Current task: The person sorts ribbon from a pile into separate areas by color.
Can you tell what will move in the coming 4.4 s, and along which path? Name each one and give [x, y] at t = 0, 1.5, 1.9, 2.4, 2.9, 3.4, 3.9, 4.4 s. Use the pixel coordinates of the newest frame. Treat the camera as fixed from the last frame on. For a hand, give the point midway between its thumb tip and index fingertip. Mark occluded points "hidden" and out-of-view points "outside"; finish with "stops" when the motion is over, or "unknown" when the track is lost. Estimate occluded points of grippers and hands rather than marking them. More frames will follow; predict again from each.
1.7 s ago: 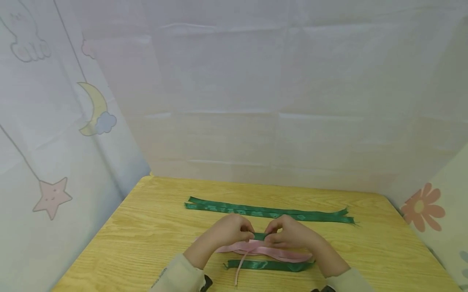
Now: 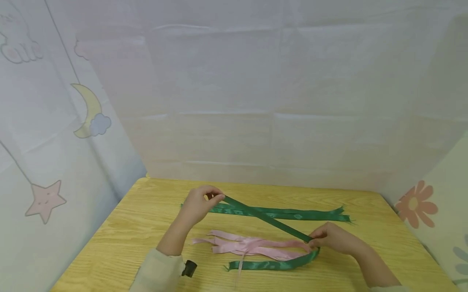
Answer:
green satin ribbon: [296, 234] [262, 218] [265, 214] [264, 213] [265, 213] [263, 215] stops
left hand: [229, 198] [185, 204] [183, 205] [184, 206] [185, 207] [186, 210] stops
right hand: [314, 246] [350, 234] [357, 223] [356, 218] [357, 218] [352, 221] [351, 223] [357, 222]

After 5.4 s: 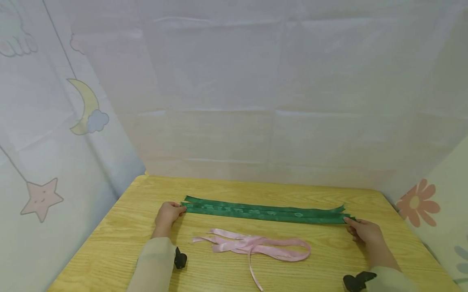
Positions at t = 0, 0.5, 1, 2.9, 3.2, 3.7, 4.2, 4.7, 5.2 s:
pink satin ribbon: [295, 242] [295, 242] [295, 242] [295, 242] [295, 242] [277, 253] [277, 260] [278, 268] [291, 266]
left hand: [187, 211] [188, 212] [187, 211] [207, 195] [246, 238] [259, 241] [255, 248] [256, 251] [256, 241]
right hand: [352, 223] [357, 220] [355, 219] [345, 198] [286, 223] [266, 243] [265, 250] [261, 255] [261, 245]

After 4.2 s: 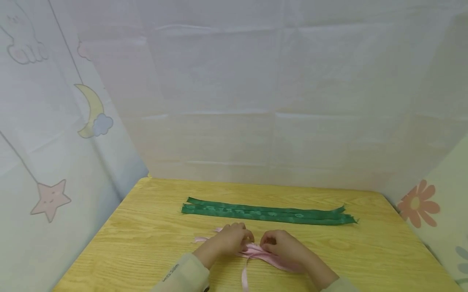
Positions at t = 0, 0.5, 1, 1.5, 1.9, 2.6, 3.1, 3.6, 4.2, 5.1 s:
pink satin ribbon: [278, 260] [279, 268] [291, 266] [302, 252] [283, 238] [270, 232] [268, 219] stops
left hand: [256, 249] [257, 251] [257, 241] [235, 232] [220, 211] [195, 192] [191, 191] [188, 189] [190, 189] [175, 197]
right hand: [266, 250] [262, 255] [262, 244] [283, 234] [296, 244] [320, 259] [319, 243] [321, 249] [324, 249] [347, 236]

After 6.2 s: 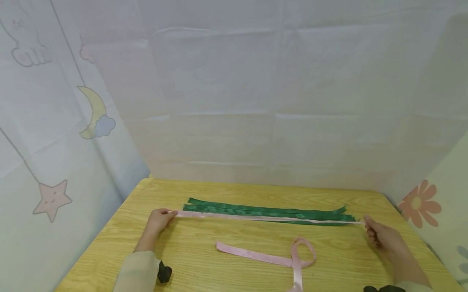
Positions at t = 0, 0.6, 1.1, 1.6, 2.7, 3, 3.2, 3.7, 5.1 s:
pink satin ribbon: [268, 219] [267, 225] [267, 227] stops
pink satin ribbon: [309, 263] [309, 263] [309, 263] [309, 263] [309, 263] [309, 263] [309, 263] [309, 263] [279, 241]
left hand: [179, 216] [176, 219] [176, 221] [175, 221] [173, 216] [189, 208] [226, 221] [247, 239] [241, 228]
right hand: [371, 224] [364, 233] [362, 236] [362, 237] [366, 232] [354, 219] [318, 236] [309, 241] [304, 253]

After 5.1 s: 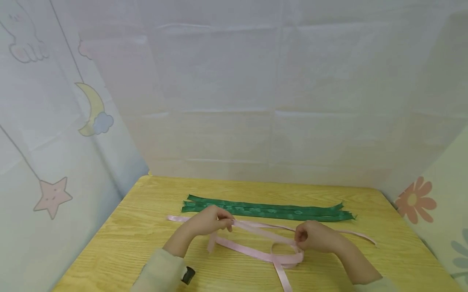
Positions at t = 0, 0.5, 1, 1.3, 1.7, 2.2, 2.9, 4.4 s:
pink satin ribbon: [276, 237] [266, 229] [262, 224] [266, 224] [266, 223] [266, 221] [266, 222] [267, 234]
left hand: [240, 225] [226, 206] [211, 207] [205, 209] [189, 212] [181, 212] [178, 214] [179, 225]
right hand: [302, 249] [314, 255] [335, 250] [349, 245] [357, 235] [357, 229] [362, 229] [361, 244]

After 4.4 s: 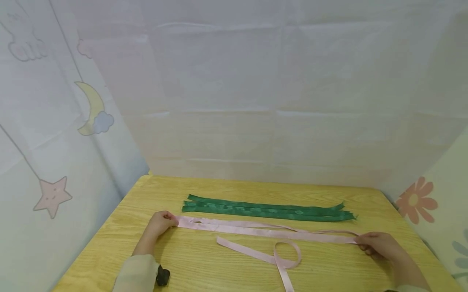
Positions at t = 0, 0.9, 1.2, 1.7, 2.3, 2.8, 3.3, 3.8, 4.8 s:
pink satin ribbon: [294, 264] [294, 264] [294, 264] [294, 264] [291, 265] [264, 230] [274, 227] [273, 225] [269, 234]
left hand: [179, 224] [177, 220] [196, 215] [223, 242] [225, 237] [202, 231] [196, 238] [186, 227] [174, 227]

